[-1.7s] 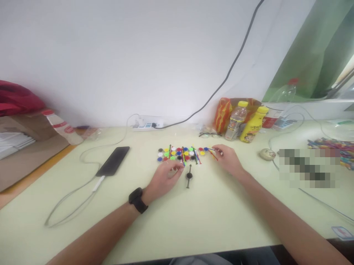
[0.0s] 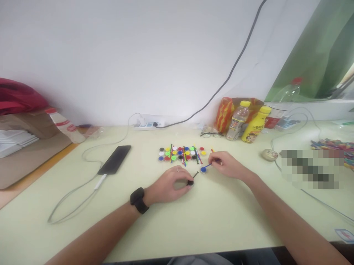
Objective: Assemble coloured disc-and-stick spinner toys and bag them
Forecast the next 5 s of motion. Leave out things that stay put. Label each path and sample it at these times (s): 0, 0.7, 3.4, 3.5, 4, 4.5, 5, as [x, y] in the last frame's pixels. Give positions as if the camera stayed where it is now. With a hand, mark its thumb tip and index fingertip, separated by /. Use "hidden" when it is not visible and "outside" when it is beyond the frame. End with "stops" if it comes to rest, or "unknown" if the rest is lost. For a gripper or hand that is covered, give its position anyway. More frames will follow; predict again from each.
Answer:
black arrow spinner: [190, 182] [202, 185] hidden hidden [231, 172] stops
blue disc: [204, 170] hidden hidden [191, 178] stops
blue arrow stick: [211, 164] [207, 168] [203, 159] [197, 162] [189, 173] [188, 177] [191, 179]
left hand: [191, 188]/[197, 184] [191, 183]/[200, 175] [196, 196]/[211, 178] [190, 162]/[197, 151] [189, 177]/[193, 176] [187, 179]/[191, 180] [190, 180]/[195, 181]
right hand: [215, 164]/[211, 167] [203, 175]/[199, 175] [205, 164]/[200, 162] [202, 166]/[200, 168] [193, 175]/[193, 178] [193, 178]/[194, 176] [195, 178]/[195, 179]

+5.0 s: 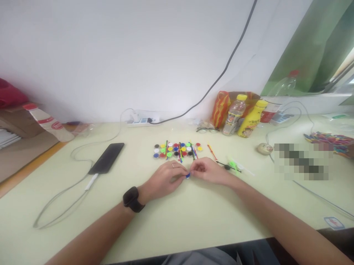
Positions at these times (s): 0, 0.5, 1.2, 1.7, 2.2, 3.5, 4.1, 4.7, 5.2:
red arrow stick: [212, 152] [212, 152] [212, 152] [212, 152] [212, 152] [214, 143] [206, 146] [210, 147] [211, 142]
yellow disc: [200, 149] [200, 149] [200, 149] [200, 149] [200, 149] [200, 149] [200, 149] [203, 150] [208, 146]
left hand: [185, 177]/[191, 178] [187, 178]/[188, 179] [184, 172]/[187, 164] [177, 162]/[181, 160] [177, 161]/[181, 160] stops
right hand: [191, 174]/[191, 176] [193, 175]/[193, 176] [191, 165]/[192, 168] [193, 163]/[207, 184] [213, 147]/[213, 149] [216, 147]/[211, 140] [208, 144]/[211, 147] [214, 148]/[212, 148] [220, 146]/[213, 145]

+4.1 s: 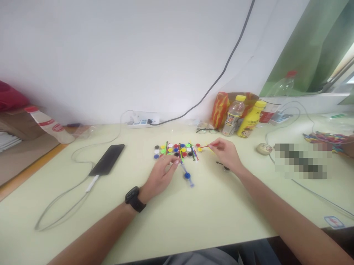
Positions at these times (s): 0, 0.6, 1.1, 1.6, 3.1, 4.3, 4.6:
blue disc: [188, 175] [188, 175] [188, 175] [188, 175] [188, 175] [205, 176] [210, 177]
blue arrow stick: [188, 175] [188, 175] [188, 175] [188, 175] [188, 175] [190, 190] [215, 182]
red arrow stick: [206, 146] [210, 147] [211, 143] [204, 144] [213, 162] [189, 162] [195, 163]
red disc: [198, 145] [198, 145] [198, 145] [198, 145] [208, 167] [184, 172] [182, 171]
yellow disc: [200, 149] [203, 150] [208, 147] stops
left hand: [177, 162]/[181, 163] [178, 163]/[181, 163] [177, 163]/[180, 163] [178, 164]/[181, 163] [184, 172]/[187, 171] [187, 175]/[189, 175] [183, 172]/[185, 173]
right hand: [208, 145]/[211, 148] [214, 149]/[212, 149] [220, 146]/[213, 146] [215, 152]/[205, 150] [222, 157]/[223, 163] [194, 188]/[191, 177] [212, 180]/[208, 177]

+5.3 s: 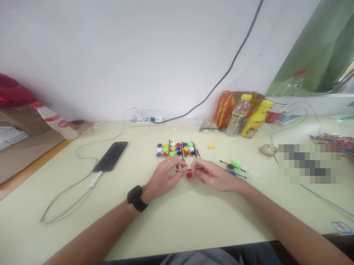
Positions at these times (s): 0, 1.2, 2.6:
left hand: [185, 170]/[188, 168] [187, 175]/[191, 174] [190, 179]/[193, 177]

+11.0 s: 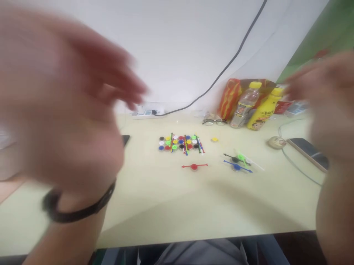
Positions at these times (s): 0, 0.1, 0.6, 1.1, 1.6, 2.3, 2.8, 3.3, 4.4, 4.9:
black arrow spinner: [235, 160] [235, 160] [216, 163] [186, 178] [185, 183] [184, 190] stops
blue disc: [237, 167] [237, 167] [221, 167] [214, 176] [204, 187] [204, 201] stops
blue arrow stick: [238, 167] [238, 167] [224, 168] [215, 177] [204, 187] [206, 201] stops
red arrow stick: [195, 166] [195, 166] [189, 163] hidden hidden [197, 184] stops
red disc: [195, 167] [195, 167] [188, 164] hidden hidden [196, 184] stops
yellow disc: [215, 139] [215, 139] [215, 139] [215, 139] [214, 139] [201, 167] [195, 168] stops
green arrow spinner: [241, 157] [241, 157] [231, 166] [221, 176] [210, 187] [194, 195] stops
white arrow spinner: [249, 160] [249, 160] [235, 165] [220, 170] [206, 175] [205, 189] stops
yellow arrow stick: hidden hidden hidden hidden hidden hidden hidden [194, 156] [193, 161] [193, 165]
left hand: [153, 106]/[173, 106] [186, 137]/[193, 135] [192, 167]/[195, 165] [188, 159]/[196, 159] [207, 193]/[216, 184] [195, 169]/[195, 168] [194, 171]/[197, 168] [195, 167]/[195, 158] [193, 170]/[197, 169] [193, 171]/[196, 168]

